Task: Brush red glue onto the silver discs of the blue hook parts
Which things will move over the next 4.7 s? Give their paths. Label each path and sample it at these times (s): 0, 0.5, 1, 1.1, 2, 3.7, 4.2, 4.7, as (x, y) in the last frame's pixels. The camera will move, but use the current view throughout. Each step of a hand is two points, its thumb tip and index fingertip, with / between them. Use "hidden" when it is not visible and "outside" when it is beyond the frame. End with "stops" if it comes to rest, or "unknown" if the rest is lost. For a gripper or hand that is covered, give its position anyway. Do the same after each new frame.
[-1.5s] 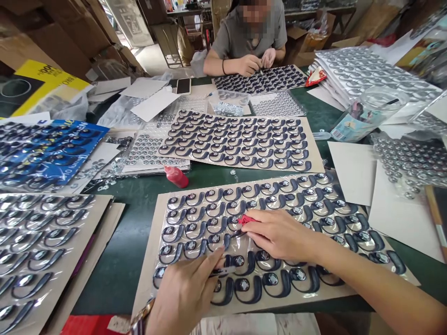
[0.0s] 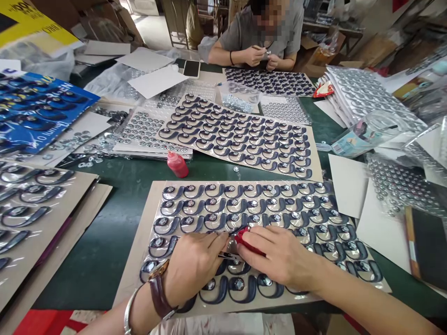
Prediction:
red cloth: (248, 242) (241, 242) (266, 237) (283, 239) hidden hidden (342, 228) (350, 218)
metal tweezers: (227, 256) (230, 252) (234, 258) (234, 260) (161, 234) hidden hidden (237, 282)
cardboard sheet of blue hook parts: (251, 238) (251, 238) (251, 238) (251, 238) (251, 238) (221, 234) (220, 231) (219, 228)
left hand: (217, 246)/(227, 240) (218, 245)/(224, 244) (220, 248)/(225, 246) (220, 249)/(228, 243) (175, 233)/(181, 222) unknown
right hand: (253, 255)/(240, 250) (244, 256)/(249, 256) (279, 245)/(264, 247) (286, 245)/(275, 244) (257, 252)/(247, 242) (289, 254)/(273, 237) (345, 214)/(337, 200) (283, 218)/(270, 214)

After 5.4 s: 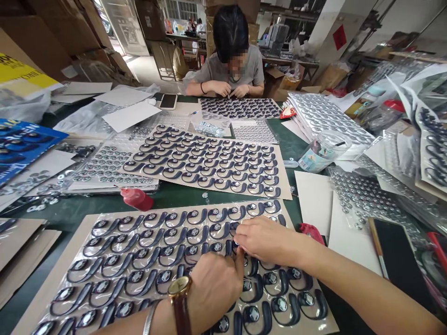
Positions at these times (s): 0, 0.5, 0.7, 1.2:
left hand: (230, 271)/(242, 252) (228, 278)/(245, 249) (229, 270)/(239, 259) (221, 254)/(221, 295)
right hand: (242, 246)/(244, 245) (244, 231)/(232, 234) (244, 231)/(234, 232) (234, 258)/(219, 267)

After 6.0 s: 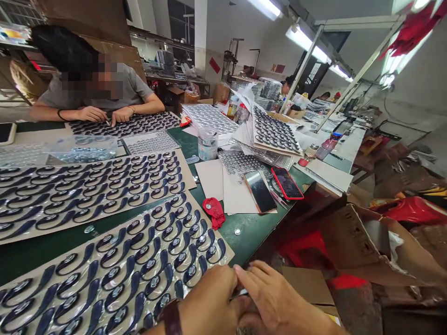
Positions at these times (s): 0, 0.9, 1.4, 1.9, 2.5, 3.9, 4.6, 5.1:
metal tweezers: (242, 292) (252, 242) (250, 242) (201, 256) (133, 250) (146, 237) hidden hidden
small silver disc: (237, 232) (242, 235) (241, 236) (187, 256) (93, 273) (130, 244) hidden hidden
left hand: (249, 298)/(245, 309) (246, 239)/(238, 242) (239, 236)/(239, 234) (184, 262)/(193, 252) (71, 281)/(99, 267) (121, 261)/(131, 248) (99, 272)/(109, 247) unknown
right hand: (247, 312)/(237, 268) (264, 255)/(256, 238) (269, 256)/(253, 239) (219, 273)/(204, 254) (142, 254)/(135, 254) (159, 228)/(146, 235) (177, 230)/(153, 234) outside

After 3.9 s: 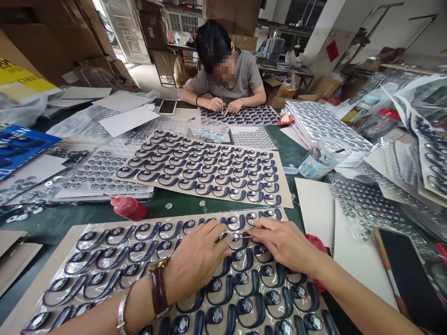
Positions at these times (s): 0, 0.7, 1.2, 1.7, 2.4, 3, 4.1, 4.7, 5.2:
red glue bottle: (129, 207) (129, 207) (146, 206) (167, 205) (387, 254) (387, 273) (399, 273) (379, 266) (292, 223)
red cloth: (318, 253) (318, 253) (318, 253) (318, 253) (318, 253) (318, 253) (335, 263) (326, 252) hidden
metal tweezers: (247, 236) hidden hidden outside (174, 277) (303, 227) (319, 215) (313, 227) (108, 244)
left hand: (229, 251)/(236, 240) (226, 263)/(234, 240) unknown
right hand: (262, 236)/(247, 233) (297, 265)/(267, 248) (96, 262)/(73, 242) (151, 207)/(149, 194) (390, 253)/(362, 241) (383, 272)/(377, 254) (409, 274)/(387, 259) (414, 270)/(381, 260) (302, 212)/(280, 220)

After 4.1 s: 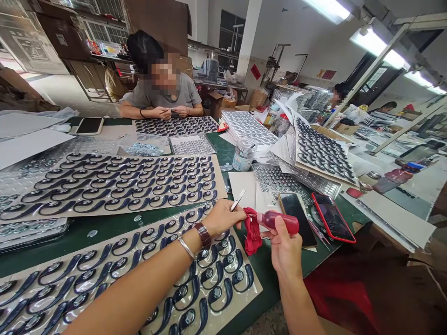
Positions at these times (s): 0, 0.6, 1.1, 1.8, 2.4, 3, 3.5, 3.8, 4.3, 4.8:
red glue bottle: (279, 222) (271, 224) (202, 214) (90, 218) (95, 230) (99, 228) (101, 227) (99, 226) (96, 225) (96, 233)
red cloth: (252, 232) (244, 226) hidden hidden hidden hidden hidden hidden hidden hidden
metal tweezers: (237, 200) (232, 211) outside hidden hidden hidden hidden hidden outside outside
left hand: (247, 217)/(246, 215) (237, 212)/(233, 208) outside/(28, 267) (22, 321)/(43, 295) (19, 311)/(54, 289) (13, 310)/(53, 289) (11, 318)/(55, 290) (4, 310)/(53, 287) (22, 300)/(46, 283) (29, 280)/(47, 273)
right hand: (277, 220)/(273, 216) (281, 217)/(269, 218) (209, 201)/(200, 212) (76, 220)/(86, 229) (75, 247)/(82, 242) (80, 243)/(88, 239) (81, 241)/(89, 239) (77, 239)/(91, 241) (76, 236)/(88, 242) (74, 249)/(80, 246)

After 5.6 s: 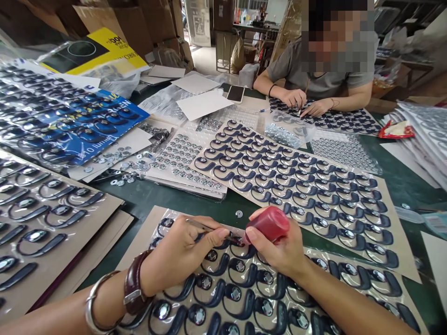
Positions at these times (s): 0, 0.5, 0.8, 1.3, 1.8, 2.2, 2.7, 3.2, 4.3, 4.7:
red glue bottle: (267, 226) (276, 218) (272, 242) (268, 247) (270, 242) (274, 241) (272, 240) (274, 244) (270, 252) (284, 262)
metal tweezers: (205, 227) (188, 296) hidden hidden hidden hidden hidden (192, 331) (204, 244) hidden
left hand: (225, 235)/(233, 242) (224, 276)/(237, 269) (233, 334)/(243, 312) (233, 333)/(244, 309) (234, 329)/(246, 304) (236, 333)/(246, 306) (231, 322)/(248, 304) (226, 302)/(247, 295) (225, 251)/(225, 266) outside/(236, 333)
right hand: (250, 233)/(251, 224) (257, 232)/(257, 227) (254, 252)/(254, 241) (249, 258)/(251, 244) (252, 251)/(255, 241) (255, 247)/(257, 239) (254, 246)/(257, 248) (256, 249)/(256, 251) (249, 264)/(252, 254) (262, 271)/(262, 260)

